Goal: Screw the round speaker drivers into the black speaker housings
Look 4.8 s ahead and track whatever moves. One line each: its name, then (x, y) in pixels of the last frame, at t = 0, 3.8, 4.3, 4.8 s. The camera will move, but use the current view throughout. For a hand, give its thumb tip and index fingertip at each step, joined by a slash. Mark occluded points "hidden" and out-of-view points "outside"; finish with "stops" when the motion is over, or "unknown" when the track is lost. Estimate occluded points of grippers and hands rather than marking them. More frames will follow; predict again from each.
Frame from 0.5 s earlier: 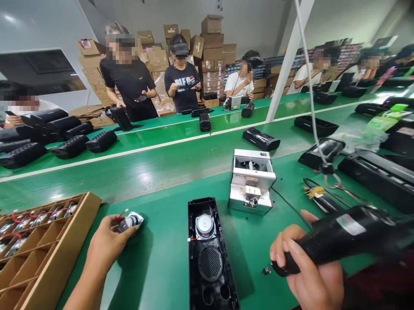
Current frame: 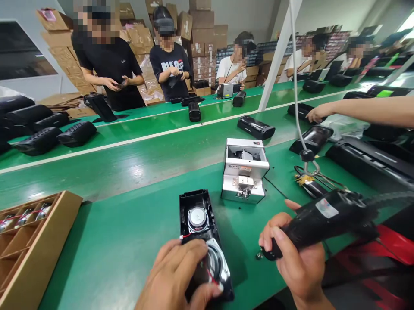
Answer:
black electric screwdriver: (317, 222) (243, 185) (221, 192) (303, 150)
right hand: (275, 224)/(286, 206) (208, 205)/(216, 192) (201, 209)/(209, 190) (250, 164)/(264, 155)

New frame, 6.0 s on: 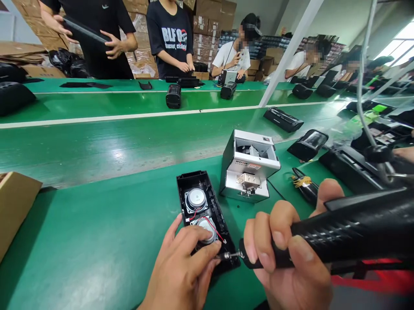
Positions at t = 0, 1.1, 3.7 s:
black electric screwdriver: (336, 234) (354, 238) (395, 171)
right hand: (297, 231)/(332, 189) (297, 235)/(332, 191) (288, 168)/(358, 138)

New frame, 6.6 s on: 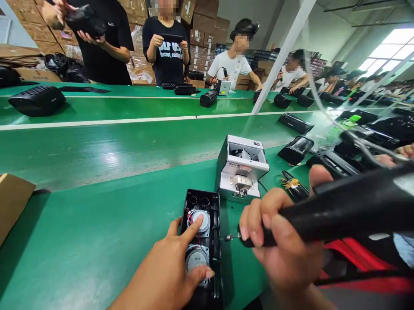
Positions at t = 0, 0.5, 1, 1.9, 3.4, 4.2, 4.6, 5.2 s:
black electric screwdriver: (336, 211) (314, 223) (328, 225) (295, 222) (267, 204) (334, 217) (339, 213) (349, 221)
left hand: (195, 266)/(199, 216) (201, 250)/(215, 238) (207, 246)/(217, 247) (215, 270)/(205, 220) (218, 273)/(209, 219) (226, 266)/(217, 265) (226, 273)/(210, 266) (212, 258)/(216, 264)
right hand: (273, 209)/(313, 172) (263, 224)/(296, 188) (278, 223)/(313, 187) (237, 222)/(266, 192) (224, 210)/(244, 189) (284, 219)/(306, 188) (287, 214)/(310, 186) (295, 217)/(319, 185)

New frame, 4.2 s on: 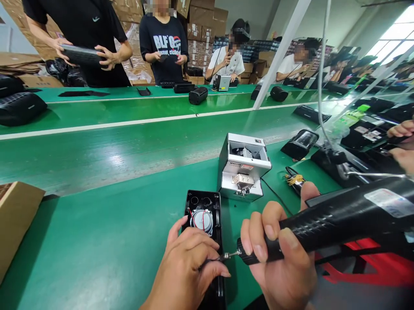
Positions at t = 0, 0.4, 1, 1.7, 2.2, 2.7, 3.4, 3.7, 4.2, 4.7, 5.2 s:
black electric screwdriver: (336, 220) (341, 216) (352, 224) (346, 229) (351, 239) (315, 232) (293, 227) (286, 228) (349, 220) (317, 142) (285, 168)
round silver speaker driver: (202, 221) (203, 221) (202, 223) (203, 222) (203, 221) (202, 222) (203, 222) (204, 222) (202, 223) (197, 200) (196, 203)
black speaker housing: (206, 241) (205, 242) (205, 242) (207, 243) (206, 242) (207, 244) (208, 244) (209, 245) (203, 242) (204, 224) (202, 225)
left hand: (229, 265)/(220, 264) (230, 272)/(214, 266) (215, 257)/(220, 263) (212, 255)/(223, 262) (215, 258)/(226, 255) (220, 276)/(206, 220) (220, 278)/(207, 220) (213, 270)/(206, 221) (194, 253)/(198, 219) (195, 224)/(190, 199) (194, 226)/(191, 200)
right hand: (285, 221)/(308, 189) (288, 217)/(311, 187) (296, 220)/(321, 187) (288, 230)/(317, 195) (293, 251)/(321, 199) (248, 230)/(284, 196) (233, 229)/(263, 197) (225, 230)/(245, 207) (268, 210)/(290, 196) (255, 164)/(274, 151) (233, 189)/(245, 174)

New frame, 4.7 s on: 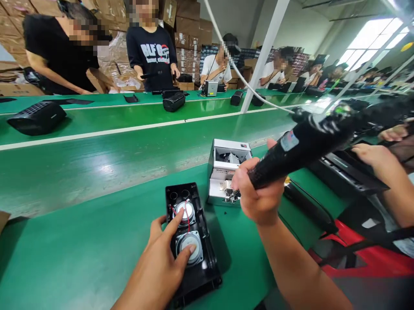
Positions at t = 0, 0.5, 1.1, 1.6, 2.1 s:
black electric screwdriver: (291, 151) (264, 178) (243, 185) (233, 201) (329, 166)
right hand: (237, 173)/(254, 160) (215, 202)/(226, 185) (202, 208)/(207, 212) (192, 225)/(207, 195) (241, 185)/(268, 163)

